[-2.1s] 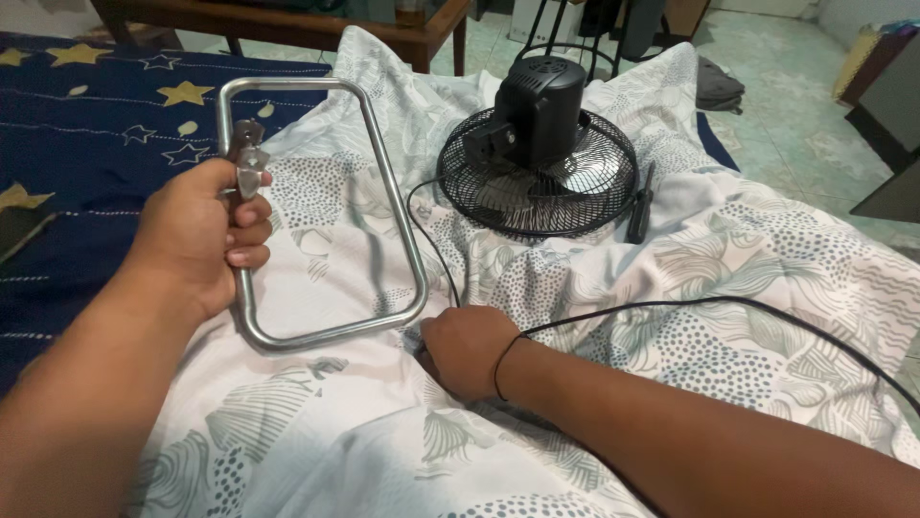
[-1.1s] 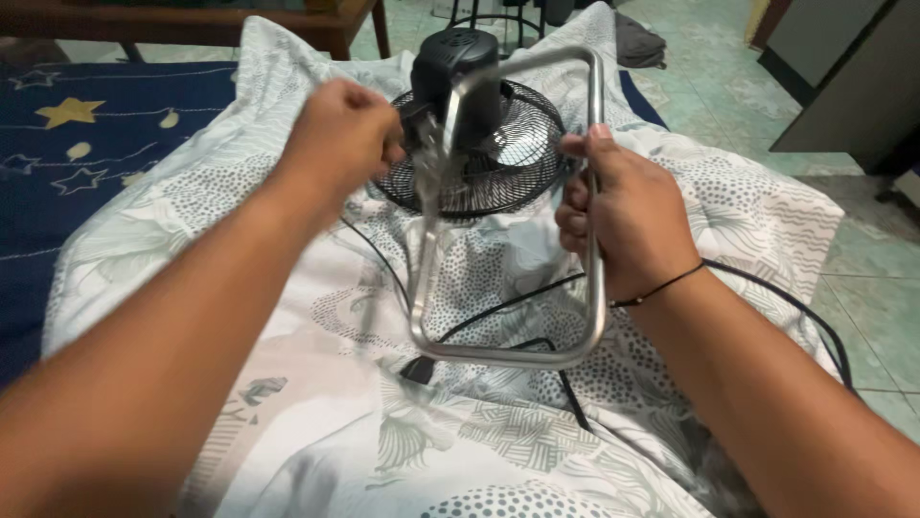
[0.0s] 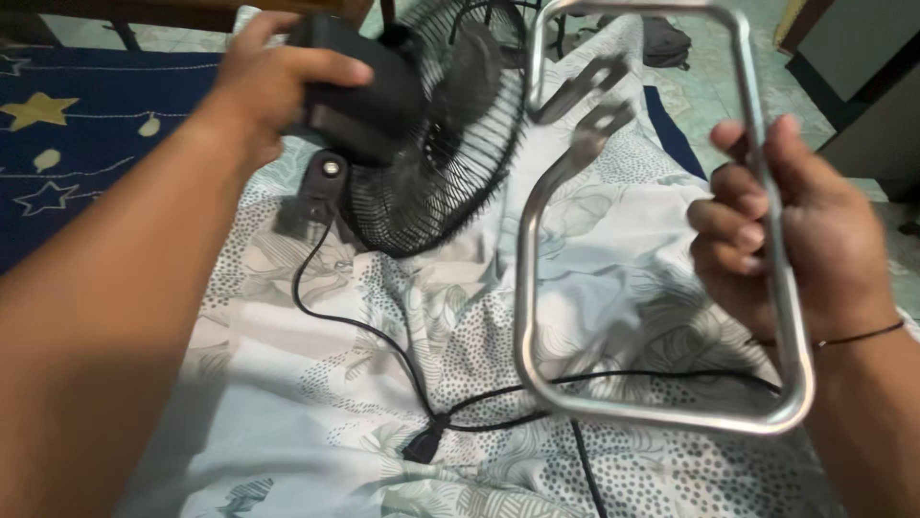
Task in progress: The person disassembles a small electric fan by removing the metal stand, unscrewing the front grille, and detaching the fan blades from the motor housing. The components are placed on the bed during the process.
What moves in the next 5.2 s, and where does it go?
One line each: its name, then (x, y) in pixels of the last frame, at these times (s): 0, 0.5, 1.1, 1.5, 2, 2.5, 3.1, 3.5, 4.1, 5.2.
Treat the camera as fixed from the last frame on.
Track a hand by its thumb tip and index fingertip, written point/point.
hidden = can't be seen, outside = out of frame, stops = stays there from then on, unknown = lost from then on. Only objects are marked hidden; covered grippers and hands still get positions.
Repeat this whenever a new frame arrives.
chrome metal fan stand: (654, 223) (515, 137) (379, 201) (377, 215) stops
black electric fan body: (402, 122) (64, 141) (78, 193) (93, 199) (77, 210) (78, 220) (68, 214) (107, 203) (305, 211) (376, 289)
round front fan grille: (482, 122) (189, 132) (211, 175) (215, 179) (202, 189) (204, 197) (204, 190) (232, 185) (411, 186) (387, 240)
black screwdriver: (407, 206) (407, 206) (407, 206) (407, 206) (407, 206) (407, 206) (418, 205) (452, 122) (609, 222) (604, 312)
left hand: (354, 78)/(319, 21) outside outside outside/(26, 123) outside/(9, 137) outside/(18, 133) outside/(14, 121) outside/(17, 99) (131, 200)/(201, 158) (137, 175)/(230, 181)
right hand: (795, 117)/(727, 147) (628, 50)/(599, 81) (475, 151)/(488, 176) (471, 172)/(468, 181) (430, 192)/(431, 196) (470, 209)/(435, 216) (456, 203)/(436, 189) (457, 117)/(468, 115) (572, 131)/(548, 152) (527, 211)/(548, 253)

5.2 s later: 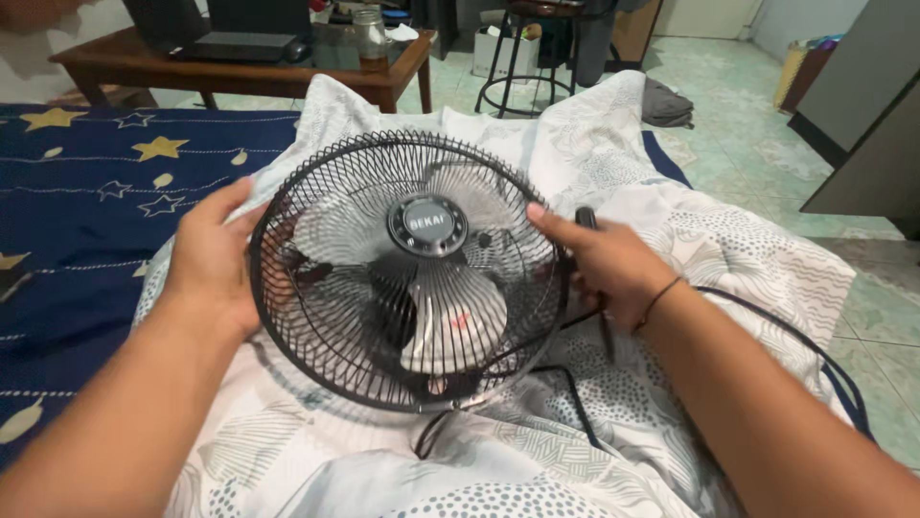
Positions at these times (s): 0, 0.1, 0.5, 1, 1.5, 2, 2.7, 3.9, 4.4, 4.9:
black electric fan body: (413, 281) (409, 269) (408, 266) (397, 260) (400, 266) (414, 264) (453, 286) (472, 331) (470, 338) (457, 335)
round front fan grille: (424, 237) (418, 225) (404, 218) (391, 207) (396, 215) (416, 211) (428, 210) (460, 275) (460, 279) (439, 282)
black screwdriver: (595, 281) (595, 258) (578, 280) (567, 435) stops
left hand: (245, 184)/(307, 193) (264, 176)/(317, 187) (276, 194)/(308, 196) (274, 196)/(303, 209) (273, 204)/(301, 217) (406, 336)/(389, 204) (424, 339)/(393, 195) (459, 402)/(447, 261) (422, 300)/(412, 273) (407, 251)/(408, 294)
right hand: (534, 213)/(552, 251) (531, 193)/(552, 238) (536, 187)/(539, 227) (547, 253)/(568, 232) (479, 323)/(466, 321) (479, 288)/(473, 308) (472, 248)/(480, 266) (509, 366)/(542, 391) (590, 356)/(581, 394) (568, 235)/(536, 272)

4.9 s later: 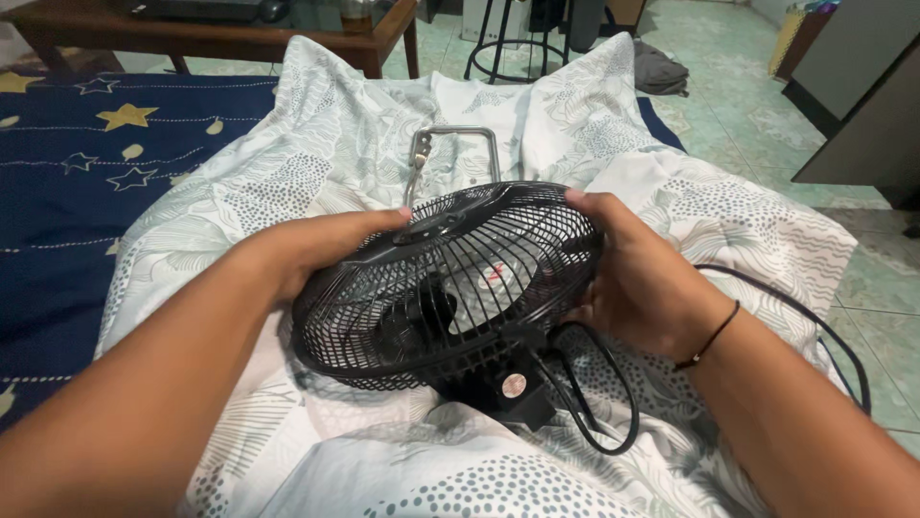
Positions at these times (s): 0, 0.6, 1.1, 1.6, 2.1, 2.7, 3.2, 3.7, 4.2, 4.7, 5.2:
black electric fan body: (457, 302) (447, 269) (470, 281) (469, 272) (471, 260) (483, 266) (485, 271) (484, 269) (489, 262) (492, 257) (495, 270)
round front fan grille: (438, 248) (428, 243) (454, 266) (440, 261) (412, 245) (431, 260) (435, 264) (430, 263) (439, 261) (440, 254) (439, 265)
left hand: (403, 217)/(405, 262) (399, 134)/(373, 141) (452, 143)/(388, 151) (431, 136)/(387, 149) (472, 72)/(453, 107) (511, 89)/(464, 132) (520, 96)/(466, 121) (510, 93)/(469, 126) (505, 94)/(457, 150) (503, 90)/(468, 124) (493, 104)/(471, 150)
right hand: (574, 196)/(539, 236) (582, 318)/(553, 254) (653, 160)/(620, 195) (629, 160)/(616, 186) (610, 210)/(593, 228) (625, 292)/(620, 250) (608, 309)/(637, 259) (593, 316)/(632, 258) (597, 308)/(616, 251) (612, 316)/(642, 272) (596, 320)/(654, 284)

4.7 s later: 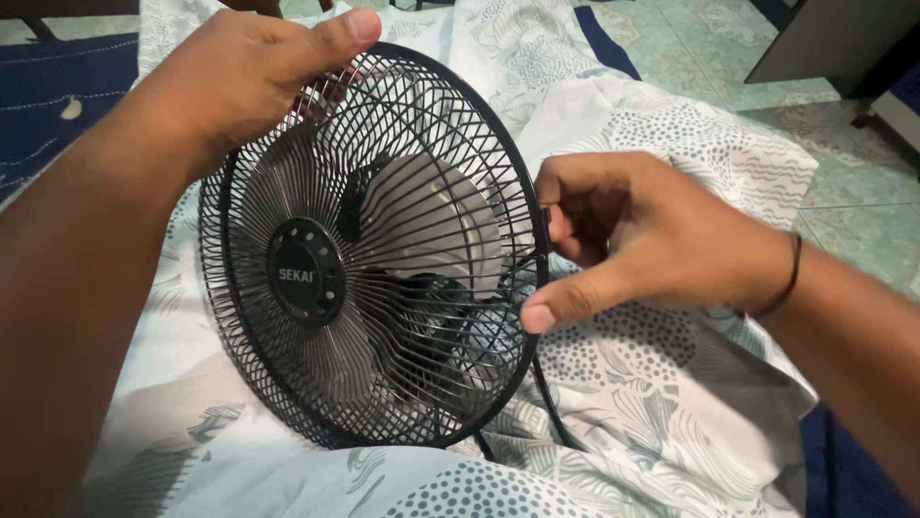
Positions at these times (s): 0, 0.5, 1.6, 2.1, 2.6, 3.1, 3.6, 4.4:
black electric fan body: (385, 262) (390, 279) (373, 263) (333, 178) (399, 256) (358, 302) (377, 270) (426, 205)
round front fan grille: (309, 273) (306, 291) (319, 251) (331, 91) (402, 177) (348, 227) (371, 192) (433, 142)
left hand: (365, 32)/(345, 82) (355, 54)/(356, 117) (192, 140)/(261, 194) (3, 149)/(50, 194) (208, 298)/(237, 333) (182, 369)/(274, 458) (154, 339)/(254, 423) (240, 310)/(321, 359)
right hand: (539, 317)/(571, 255) (520, 325)/(586, 270) (450, 185)/(458, 204) outside/(425, 11) (403, 90)/(446, 83) (381, 173)/(407, 121) (409, 158)/(414, 204) (537, 70)/(526, 88)

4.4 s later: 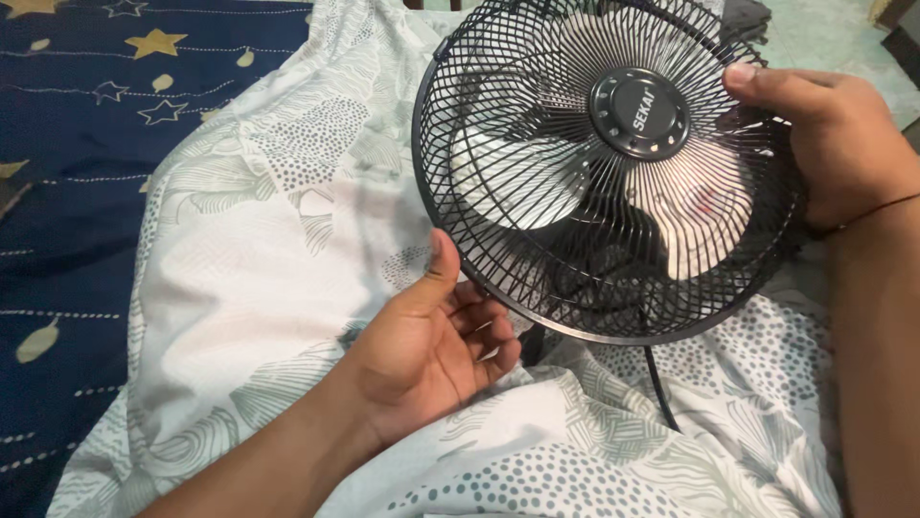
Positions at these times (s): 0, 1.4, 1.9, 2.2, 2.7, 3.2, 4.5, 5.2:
black electric fan body: (607, 180) (590, 195) (585, 197) (581, 185) (528, 209) (504, 246) (515, 228) (511, 221)
round front fan grille: (635, 122) (623, 139) (619, 142) (617, 130) (540, 157) (507, 203) (532, 171) (517, 155)
left hand: (432, 231)/(477, 295) (421, 221)/(457, 291) (418, 223)/(446, 287) (413, 198)/(429, 262) (342, 176)/(379, 206) (389, 216)/(301, 215) (398, 202)/(348, 185) (355, 177)/(339, 183)
right hand: (744, 77)/(718, 94) (705, 151)/(719, 154) (706, 157)/(719, 159) (703, 157)/(708, 167) (629, 220)/(677, 228) (607, 301)/(712, 230) (565, 374)/(629, 404) (553, 373)/(634, 396)

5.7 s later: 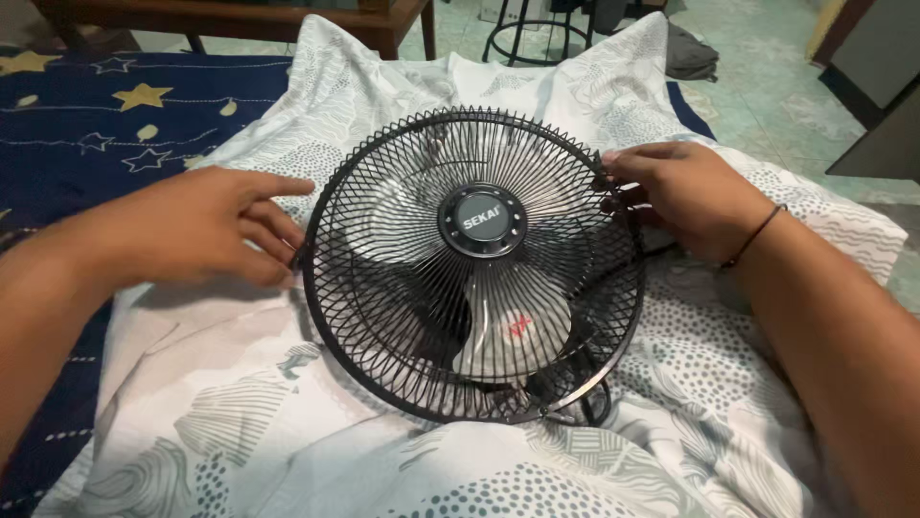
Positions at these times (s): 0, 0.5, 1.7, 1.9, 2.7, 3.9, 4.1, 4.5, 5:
black electric fan body: (474, 270) (460, 276) (465, 250) (470, 259) (468, 257) (477, 286) (471, 287) (468, 294) (468, 294)
round front fan grille: (482, 227) (454, 243) (468, 191) (482, 202) (473, 200) (480, 199) (474, 209) (473, 225) (463, 188)
left hand: (295, 280)/(312, 191) (281, 289)/(329, 182) (301, 212)/(367, 220) (319, 233)/(371, 214) (381, 208)/(350, 212) (475, 342)/(449, 201) (354, 201)/(304, 233) (354, 222)/(367, 256) (352, 181)/(287, 200)
right hand: (618, 163)/(597, 170) (582, 152)/(561, 168) (566, 205)/(580, 205) (589, 224)/(584, 224) (560, 287)/(578, 272) (530, 382)/(548, 393) (571, 356)/(593, 394) (606, 233)/(615, 265) (601, 213)/(608, 230)

